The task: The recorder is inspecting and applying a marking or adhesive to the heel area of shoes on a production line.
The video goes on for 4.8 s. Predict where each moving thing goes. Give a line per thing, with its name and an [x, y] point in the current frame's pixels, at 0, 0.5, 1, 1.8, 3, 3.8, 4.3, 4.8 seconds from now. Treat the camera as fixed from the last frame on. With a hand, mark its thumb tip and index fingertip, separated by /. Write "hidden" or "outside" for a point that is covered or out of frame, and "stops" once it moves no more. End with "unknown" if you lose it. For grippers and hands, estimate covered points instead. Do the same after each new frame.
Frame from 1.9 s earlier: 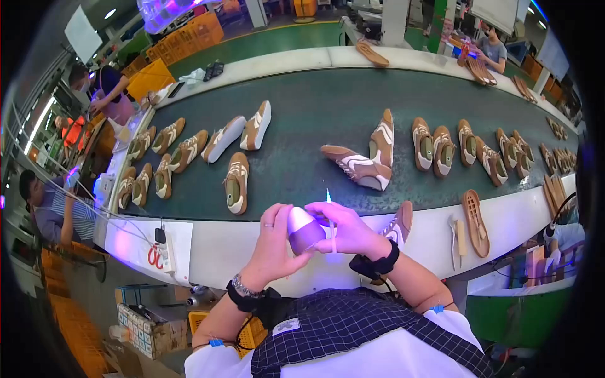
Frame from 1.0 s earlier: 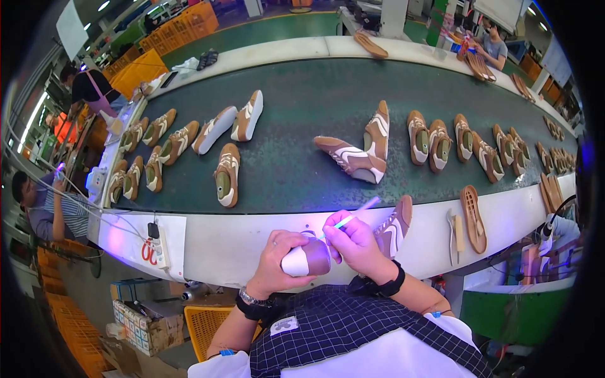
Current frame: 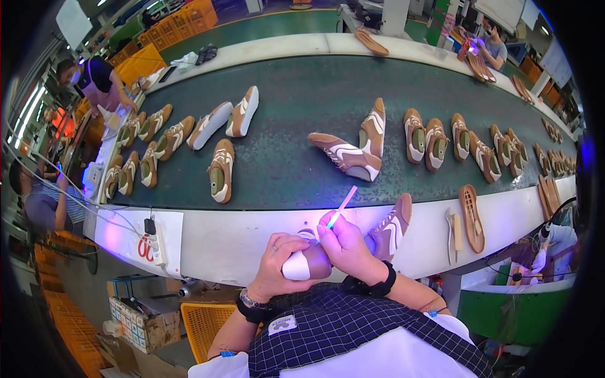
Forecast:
brown and white sneaker: [307, 260] [310, 259] [315, 258] [323, 252] [332, 248] [336, 244] [338, 240] [341, 237]
thin marking pen: [340, 209] [347, 211] [354, 211] [364, 214] [377, 215] [383, 215] [389, 220] [391, 217]
left hand: [315, 277]/[308, 246] [317, 276]/[312, 245] [322, 273]/[317, 241] [330, 269]/[325, 236] [339, 264]/[333, 231] [343, 260]/[338, 229] [346, 257]/[340, 226] [349, 254]/[342, 224]
right hand: [319, 229]/[321, 225] [324, 230]/[325, 228] [331, 229]/[331, 227] [343, 227]/[342, 226] [355, 224]/[354, 225] [362, 224]/[360, 224] [366, 226]/[364, 225] [368, 224]/[367, 224]

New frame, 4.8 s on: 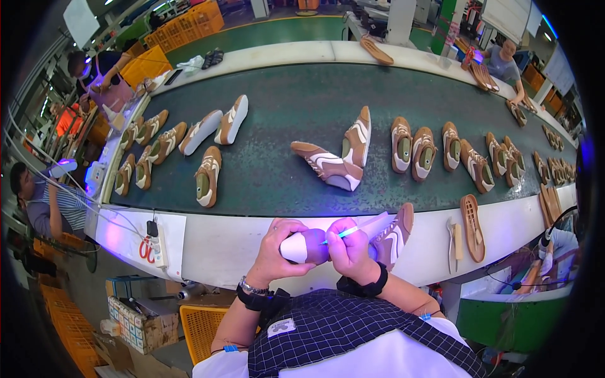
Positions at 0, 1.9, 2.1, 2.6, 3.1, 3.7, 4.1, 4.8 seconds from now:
brown and white sneaker: [304, 246] [322, 246] [322, 245] [327, 245] [331, 245] [358, 264] [349, 244] [295, 251]
thin marking pen: [354, 229] [373, 227] [373, 228] [376, 231] [380, 236] hidden hidden hidden
brown and white sneaker: [395, 236] [395, 236] [395, 236] [395, 236] [395, 236] [395, 236] [395, 236] [407, 243]
left hand: [312, 262]/[305, 233] [320, 242]/[329, 228] [321, 241]/[330, 227] [326, 241]/[336, 227] [333, 241]/[341, 227] [368, 263]/[371, 248] [294, 234]/[292, 222] [275, 244]/[299, 232]
right hand: [329, 234]/[329, 234] [349, 235]/[347, 236] [350, 235]/[348, 236] [354, 238]/[351, 239] [354, 246]/[353, 245] [360, 242]/[336, 258] [371, 238]/[342, 243] [412, 238]/[422, 238]

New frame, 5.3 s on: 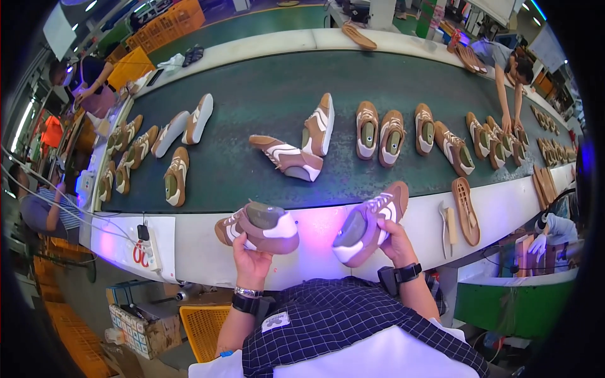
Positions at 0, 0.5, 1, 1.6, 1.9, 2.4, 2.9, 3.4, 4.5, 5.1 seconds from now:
brown and white sneaker: [258, 229] [260, 227] [266, 227] [271, 228] [267, 229] [280, 237] [207, 157] [198, 160] stops
brown and white sneaker: [371, 225] [349, 205] [354, 207] [356, 208] [360, 208] [353, 214] [361, 231] [313, 117] [276, 101] [276, 101]
brown and white sneaker: [288, 158] [288, 158] [288, 158] [288, 158] [288, 158] [288, 158] [288, 158] [288, 158] [277, 182] [277, 246]
left hand: [242, 233]/[251, 219] [246, 234]/[253, 223] [254, 233]/[261, 222] [259, 233]/[267, 222] [259, 233]/[265, 222] [266, 239]/[276, 224] [189, 174]/[210, 164] [252, 243]/[254, 241] [247, 260]/[236, 251] [273, 264]/[260, 241]
right hand: [380, 221]/[375, 209] [365, 199]/[356, 192] [368, 201]/[359, 196] [370, 203]/[362, 197] [370, 205]/[366, 197] [369, 209]/[358, 200] [375, 225]/[359, 227] [324, 106]/[309, 110] [285, 176]/[275, 178] [307, 141]/[327, 130]

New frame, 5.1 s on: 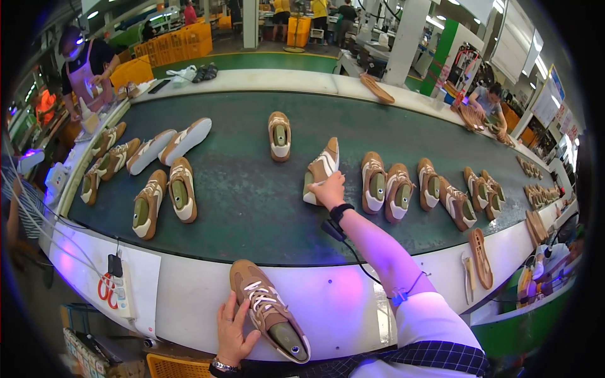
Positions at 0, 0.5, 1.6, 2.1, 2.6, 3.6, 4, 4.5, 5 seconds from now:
brown and white sneaker: [269, 310] [276, 312] [282, 319] [245, 317] [258, 328] stops
brown and white sneaker: [322, 170] [344, 214] [330, 317] [287, 314] [288, 318] [291, 314] [281, 308] [309, 308] [330, 321]
brown and white sneaker: [373, 182] [373, 182] [373, 182] [373, 182] [373, 182] [399, 242] [389, 304] [391, 310] [401, 308]
left hand: [263, 331]/[247, 301] [263, 328]/[246, 298] [308, 340]/[273, 320] [263, 349]/[232, 324] [291, 362]/[268, 350] [302, 354]/[263, 326] [297, 323]/[256, 293] [322, 324]/[287, 297] [340, 350]/[309, 324]
right hand: [311, 186]/[334, 176] [372, 207]/[343, 207] [328, 355]/[345, 312] [287, 354]/[296, 311] [359, 208]/[366, 201] [415, 247]/[398, 236] [405, 320]/[407, 291] [394, 315]/[396, 288] [399, 294]/[392, 280]

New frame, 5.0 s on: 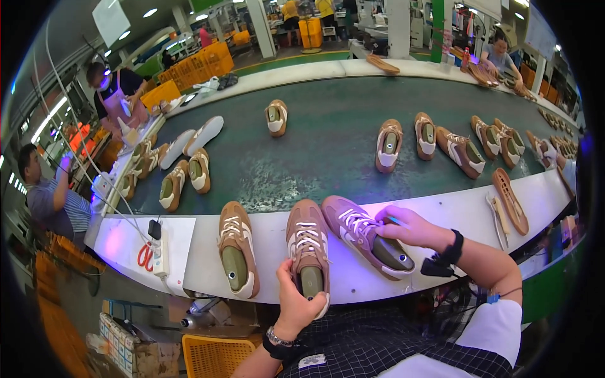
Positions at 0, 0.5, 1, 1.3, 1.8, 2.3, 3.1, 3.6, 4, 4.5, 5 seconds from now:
thin marking pen: [395, 221] [343, 197] [393, 242] [423, 270] [427, 289] [446, 272] [447, 260] [444, 265] stops
brown and white sneaker: [238, 249] [238, 249] [238, 249] [238, 249] [238, 249] [238, 249] [238, 249] [244, 253] [266, 264] [275, 297] [272, 297]
brown and white sneaker: [308, 255] [320, 274] [330, 290] [324, 284] [299, 282] [256, 314] [209, 360] [220, 369] [229, 376] outside outside
left hand: [322, 291]/[292, 260] [334, 326]/[303, 299] [336, 330]/[309, 306] [336, 329]/[306, 307] [330, 325]/[289, 306] [295, 348]/[251, 342] [204, 359]/[188, 365] [250, 254]/[230, 238] [277, 278]/[249, 253] [308, 330]/[264, 311] [318, 328]/[273, 315]
right hand: [376, 229]/[375, 219] [319, 217]/[315, 224] [327, 235]/[325, 243] [398, 246]/[391, 235] [420, 270]/[421, 256] [434, 258]/[434, 246] [435, 247]/[436, 237] [434, 253]/[435, 242] stops

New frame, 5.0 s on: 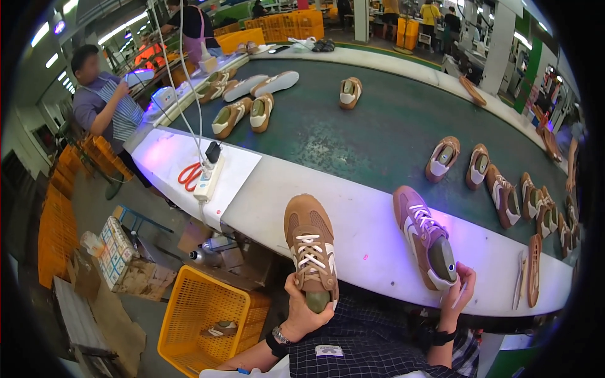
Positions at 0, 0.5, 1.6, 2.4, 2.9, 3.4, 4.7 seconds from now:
thin marking pen: [459, 296] [458, 296] [455, 299] [437, 299] [425, 330] [467, 325] [475, 320]
brown and white sneaker: [424, 237] [424, 237] [424, 237] [430, 239] [451, 249] [491, 267] [489, 266]
left hand: [332, 303]/[298, 273] [333, 303]/[301, 273] [218, 271]/[207, 260] [402, 178]/[406, 182] [442, 184]/[457, 180] [483, 226]/[479, 224] [436, 173]/[428, 162]
right hand: [457, 274]/[459, 266] [457, 275]/[459, 267] [455, 277]/[455, 269] [424, 282]/[443, 263] [421, 306]/[446, 298] [469, 303]/[487, 293] [474, 301]/[486, 293]

